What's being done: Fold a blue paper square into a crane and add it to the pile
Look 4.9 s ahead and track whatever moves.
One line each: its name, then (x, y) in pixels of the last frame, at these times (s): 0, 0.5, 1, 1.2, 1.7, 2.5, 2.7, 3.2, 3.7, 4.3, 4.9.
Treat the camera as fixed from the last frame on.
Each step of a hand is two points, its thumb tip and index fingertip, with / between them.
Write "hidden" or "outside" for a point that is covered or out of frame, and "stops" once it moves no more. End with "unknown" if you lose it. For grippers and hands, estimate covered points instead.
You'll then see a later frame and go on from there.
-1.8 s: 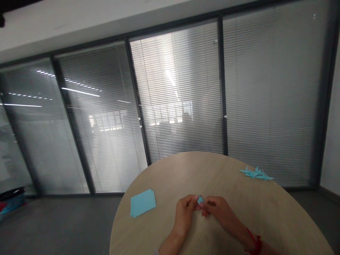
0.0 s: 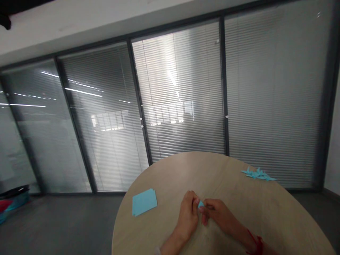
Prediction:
blue origami paper crane: (201, 204) (202, 197) (204, 199) (205, 200) (203, 198) (203, 201) (203, 203) (203, 205) (205, 206) (206, 204) (206, 202)
left hand: (196, 199)/(198, 207) (199, 195)/(202, 191) (203, 201)/(204, 196) (202, 201)/(203, 196) (200, 196)/(201, 197) (199, 198)/(201, 201) (200, 198)/(201, 201) (205, 203)/(200, 197) (209, 212)/(202, 200) (210, 208)/(210, 217) (207, 204)/(209, 218)
right hand: (199, 207)/(203, 217) (204, 196)/(203, 206) (207, 197)/(204, 207) (207, 197)/(204, 208) (205, 195)/(202, 202) (203, 197)/(200, 199) (203, 198)/(201, 200) (203, 200)/(201, 202) (203, 201)/(203, 205) (205, 199)/(205, 204) (206, 195)/(205, 200)

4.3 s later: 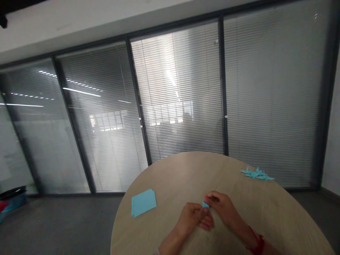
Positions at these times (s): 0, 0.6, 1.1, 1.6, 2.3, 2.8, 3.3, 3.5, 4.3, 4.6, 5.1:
blue origami paper crane: (205, 204) (205, 202) (207, 204) (203, 201) (201, 200) (204, 198) (204, 199) (204, 198) (204, 199) (204, 199) (202, 194)
left hand: (209, 208)/(210, 218) (206, 204)/(209, 218) (203, 200)/(209, 208) (201, 199)/(203, 202) (200, 196)/(201, 201) (206, 205)/(205, 202) (207, 206)/(206, 202) (206, 205)/(206, 202) (206, 206)/(207, 207) (205, 206)/(206, 208) (195, 194)/(196, 198)
right hand: (204, 199)/(205, 204) (205, 196)/(205, 201) (206, 194)/(207, 198) (205, 196)/(201, 197) (205, 199)/(199, 195) (204, 197)/(200, 201) (204, 197)/(199, 200) (205, 196)/(199, 199) (205, 197)/(201, 201) (205, 198)/(201, 202) (208, 191)/(203, 199)

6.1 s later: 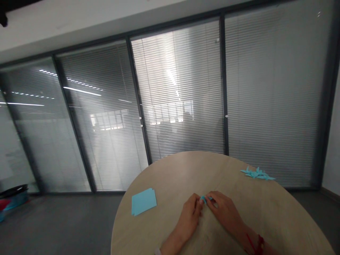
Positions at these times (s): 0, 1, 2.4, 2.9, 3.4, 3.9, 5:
blue origami paper crane: (204, 200) (203, 202) (209, 215) (205, 203) (206, 204) (206, 203) (202, 207)
left hand: (203, 200)/(203, 209) (202, 197)/(201, 206) (202, 212)/(204, 216) (196, 202)/(197, 209) (193, 203)/(194, 211) (190, 200)/(191, 211) (202, 201)/(203, 205)
right hand: (206, 197)/(207, 204) (207, 201)/(208, 208) (213, 212)/(212, 218) (214, 205)/(213, 212) (215, 203)/(218, 212) (216, 201)/(220, 210) (207, 202)/(202, 200)

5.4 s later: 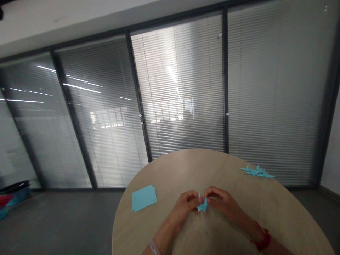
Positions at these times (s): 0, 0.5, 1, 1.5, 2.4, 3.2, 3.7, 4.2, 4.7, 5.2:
blue origami paper crane: (203, 205) (205, 219) (206, 221) (206, 221) (202, 212) (203, 212) (203, 212) (206, 205) (205, 207) (197, 205)
left hand: (204, 199)/(202, 204) (211, 216)/(206, 215) (210, 215)/(205, 214) (209, 213)/(206, 216) (205, 205)/(204, 206) (206, 202)/(204, 208) (205, 204)/(203, 207) (203, 195)/(204, 198) (205, 198)/(206, 199) (201, 195)/(199, 196)
right hand: (205, 199)/(203, 201) (207, 209)/(203, 208) (206, 208)/(203, 210) (204, 209)/(203, 211) (202, 197)/(202, 203) (202, 200)/(202, 203) (202, 199)/(203, 207) (206, 193)/(208, 200) (205, 193)/(205, 200) (203, 198)/(201, 199)

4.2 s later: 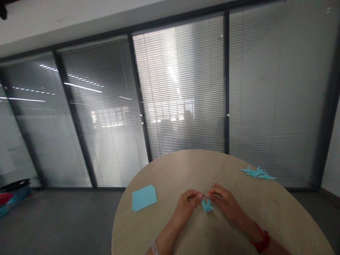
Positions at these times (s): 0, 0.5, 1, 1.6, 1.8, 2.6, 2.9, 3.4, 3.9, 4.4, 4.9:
blue origami paper crane: (207, 205) (205, 208) (197, 206) (200, 206) (200, 205) (201, 211) (202, 211) (202, 213) (200, 215) (202, 219) (201, 212)
left hand: (203, 196)/(204, 199) (205, 199)/(206, 199) (201, 196)/(199, 197) (203, 197)/(201, 198) (202, 197)/(201, 196) (207, 204)/(202, 202) (207, 204)/(203, 206) (206, 204)/(203, 207) (204, 209)/(202, 209) (203, 209)/(202, 213) (205, 203)/(202, 206)
right hand: (206, 193)/(209, 201) (206, 194)/(205, 201) (203, 199)/(202, 200) (203, 200)/(201, 204) (204, 201)/(201, 205) (203, 201)/(199, 203) (204, 201)/(201, 205) (206, 202)/(203, 204) (205, 204)/(202, 207) (204, 208)/(203, 210) (206, 202)/(202, 204)

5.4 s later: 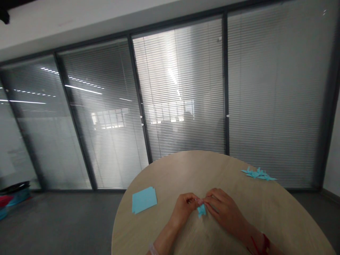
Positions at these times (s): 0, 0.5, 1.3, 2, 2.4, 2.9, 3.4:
right hand: (206, 201)/(204, 205) (206, 201)/(202, 204) (205, 201)/(204, 208) (205, 200)/(203, 209) (202, 203)/(204, 208) (202, 202)/(204, 208) (203, 204)/(207, 212)

